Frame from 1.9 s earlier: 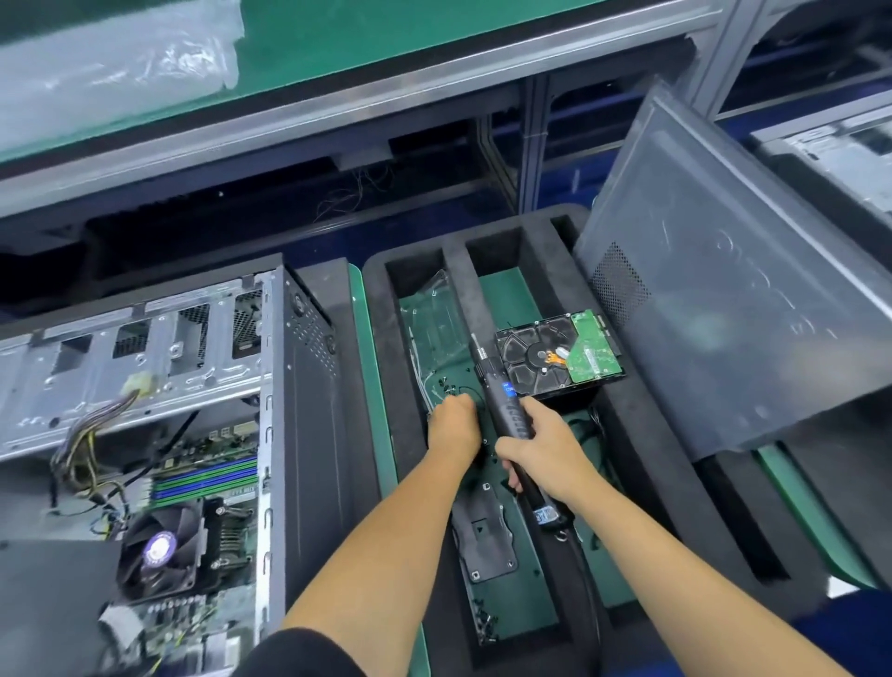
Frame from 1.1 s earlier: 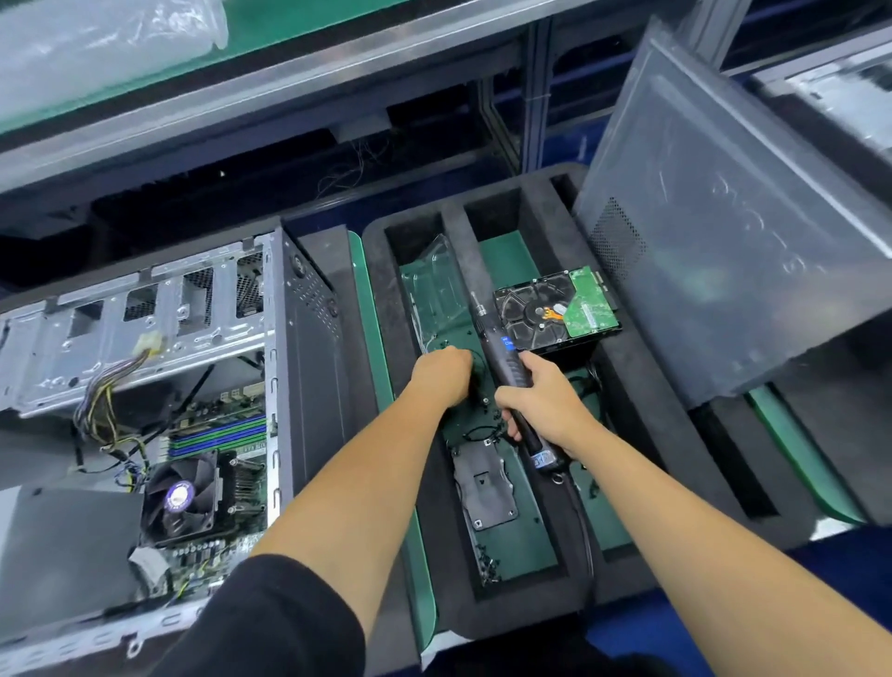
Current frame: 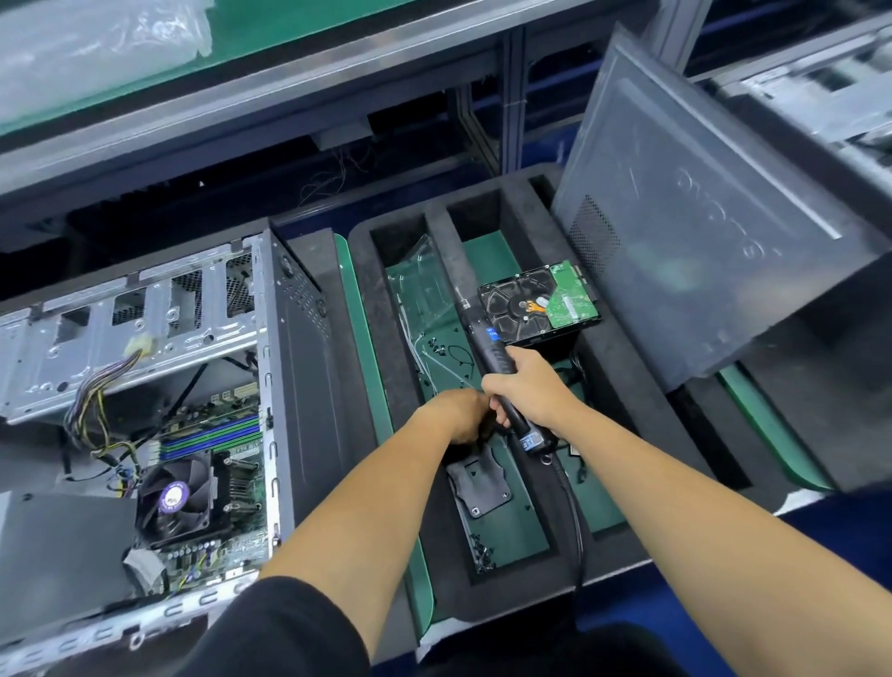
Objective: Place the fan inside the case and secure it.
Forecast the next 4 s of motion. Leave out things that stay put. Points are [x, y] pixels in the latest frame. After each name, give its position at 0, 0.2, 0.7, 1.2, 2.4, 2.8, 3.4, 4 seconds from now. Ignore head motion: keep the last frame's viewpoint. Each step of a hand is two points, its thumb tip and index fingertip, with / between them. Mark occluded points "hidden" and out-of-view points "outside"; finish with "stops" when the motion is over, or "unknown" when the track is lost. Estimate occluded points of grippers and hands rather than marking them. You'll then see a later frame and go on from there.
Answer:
black electric screwdriver: [503, 373] [503, 374] [595, 315] [621, 305] [470, 404] [481, 389] [497, 382] [497, 389]
dark metal fan backplate: [479, 483] [480, 479] [484, 420] [603, 421] [592, 469] stops
left hand: [468, 430]/[489, 415] [463, 440]/[477, 435] [491, 373]/[503, 380] [584, 377]/[595, 382] [486, 563]/[489, 516] [485, 516]/[503, 503] [487, 474]/[481, 448] [440, 374]/[445, 373]
right hand: [484, 384]/[490, 378] [489, 390]/[496, 384] [575, 334]/[587, 325] [594, 317]/[616, 311] [457, 417]/[469, 410] [466, 406]/[475, 400] [481, 394]/[482, 391] [481, 398]/[487, 397]

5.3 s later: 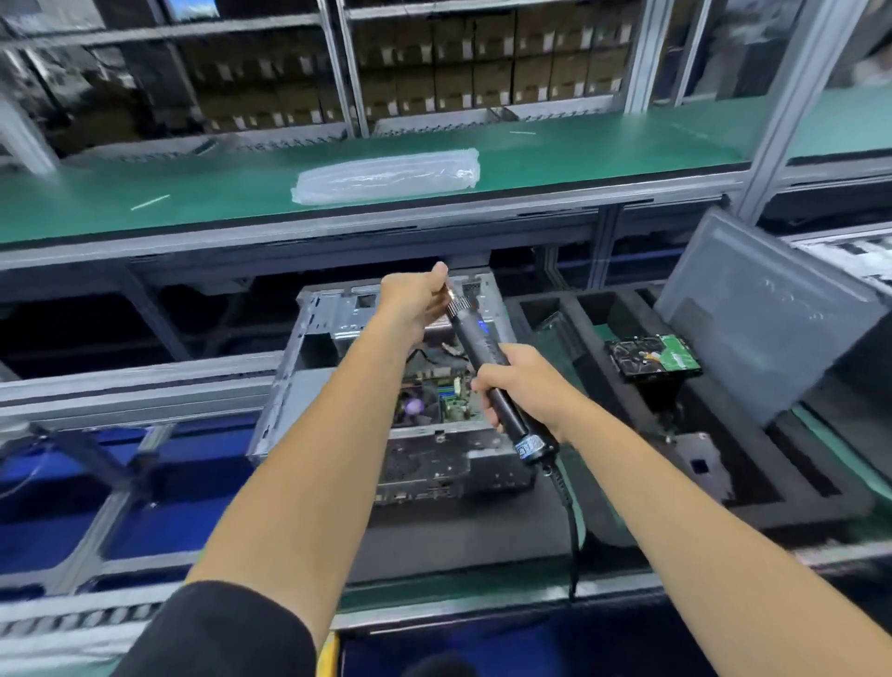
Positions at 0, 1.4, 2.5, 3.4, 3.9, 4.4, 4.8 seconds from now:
black electric screwdriver: [495, 377] [446, 628] [444, 609] [446, 581] [613, 427] [702, 426] [675, 439]
left hand: [444, 268]/[439, 278] [398, 432]/[397, 427] [392, 425]/[399, 424] [396, 369]/[399, 396] [567, 324]/[562, 349] [618, 438]/[621, 444] [604, 457]/[608, 459]
right hand: [474, 381]/[482, 378] [410, 653]/[436, 622] [414, 628]/[431, 606] [413, 587]/[436, 580] [582, 429]/[596, 421] [680, 429]/[690, 424] [658, 441]/[661, 436]

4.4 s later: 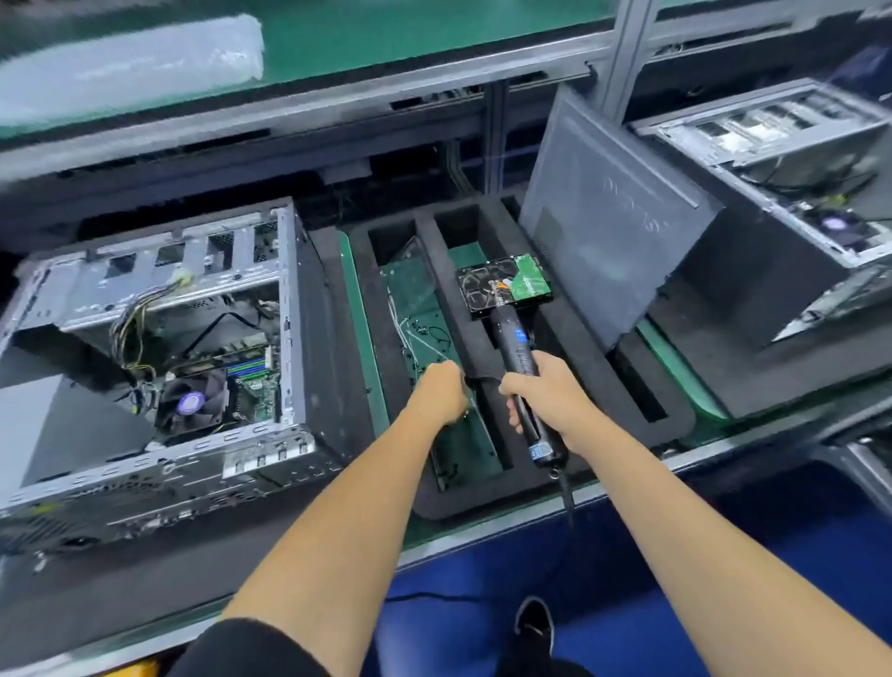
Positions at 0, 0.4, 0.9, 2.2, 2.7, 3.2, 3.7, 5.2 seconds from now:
black electric screwdriver: [524, 380] [508, 390] [509, 385] [497, 363] [498, 370] [497, 365] [495, 366] [473, 328]
left hand: [453, 395]/[457, 400] [453, 409]/[459, 408] [453, 401]/[459, 400] [433, 359]/[435, 355] [448, 470]/[450, 437] [460, 456]/[460, 445] [431, 394]/[438, 388] [411, 333]/[418, 332]
right hand: [502, 387]/[511, 379] [489, 395]/[495, 388] [490, 389]/[493, 386] [479, 370]/[487, 368] [477, 373]/[483, 371] [477, 373]/[482, 370] [476, 372]/[481, 369] [458, 335]/[461, 333]

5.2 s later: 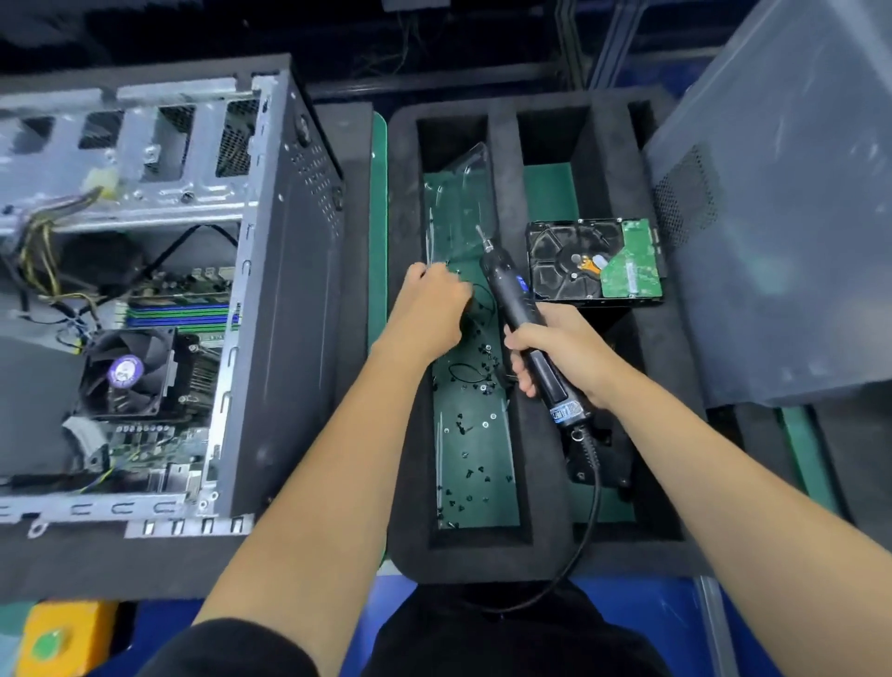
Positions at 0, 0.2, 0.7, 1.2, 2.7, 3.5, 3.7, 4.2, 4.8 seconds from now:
black electric screwdriver: [530, 335] [539, 335] [536, 330] [536, 331] [538, 329] [536, 325] [535, 326] [529, 332] [477, 437]
left hand: [443, 308]/[452, 307] [464, 334]/[473, 295] [474, 372]/[492, 335] [470, 289]/[480, 252] [443, 242]/[451, 249] [441, 231]/[457, 232] [454, 228]/[454, 226] [433, 215]/[452, 226] [406, 129]/[413, 128]
right hand: [505, 340]/[511, 337] [514, 340]/[518, 340] [513, 334]/[517, 334] [515, 332]/[523, 333] [514, 332]/[522, 332] [512, 331]/[524, 329] [511, 331]/[522, 330] [507, 339]/[519, 339] [411, 457]/[448, 422]

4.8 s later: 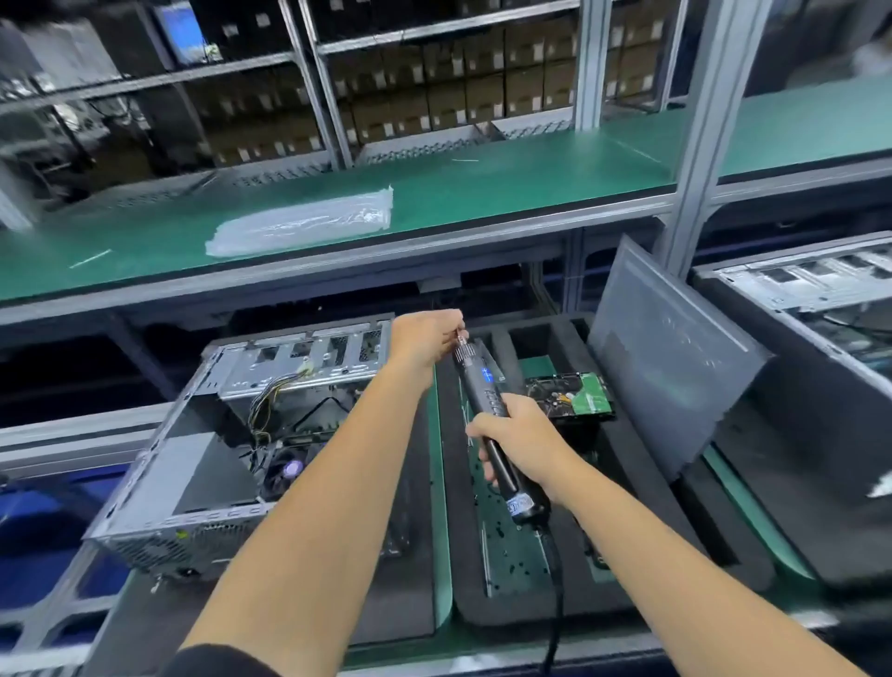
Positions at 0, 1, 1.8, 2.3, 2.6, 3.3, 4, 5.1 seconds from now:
black electric screwdriver: [495, 423] [153, 659] outside outside outside outside outside outside
left hand: [457, 323]/[460, 321] [155, 492]/[164, 494] [161, 580]/[182, 574] [189, 609]/[204, 604] [199, 588]/[211, 589] [202, 578]/[214, 585] stops
right hand: [469, 429]/[482, 423] [113, 674]/[140, 658] outside outside outside outside outside outside

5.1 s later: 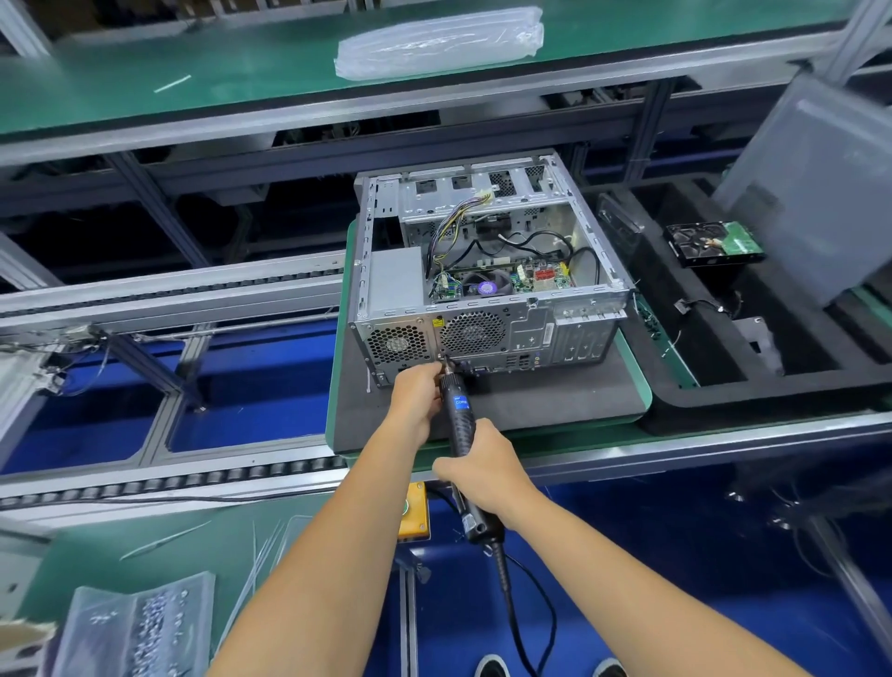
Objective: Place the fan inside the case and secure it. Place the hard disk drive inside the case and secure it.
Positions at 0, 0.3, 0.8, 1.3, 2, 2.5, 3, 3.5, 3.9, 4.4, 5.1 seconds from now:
black electric screwdriver: [466, 447] [467, 446] [470, 447] [472, 448] [469, 448] [474, 454] [485, 353] [659, 249] [734, 216] [704, 231] [719, 232]
left hand: [440, 367]/[450, 370] [438, 364]/[444, 369] [444, 366]/[445, 371] [445, 374]/[452, 373] [441, 370]/[446, 366] [439, 368]/[448, 365] [417, 213]/[453, 252] [605, 135]/[637, 180] [678, 149]/[705, 177] [664, 179]/[688, 199] [666, 177]/[679, 200]
right hand: [435, 467]/[458, 442] [435, 469]/[457, 443] [437, 469]/[457, 442] [441, 468]/[458, 442] [439, 470]/[458, 444] [440, 476]/[463, 450] [438, 358]/[455, 335] [638, 241]/[635, 235] [720, 229]/[714, 228] [691, 247]/[689, 244] [705, 230]/[696, 242]

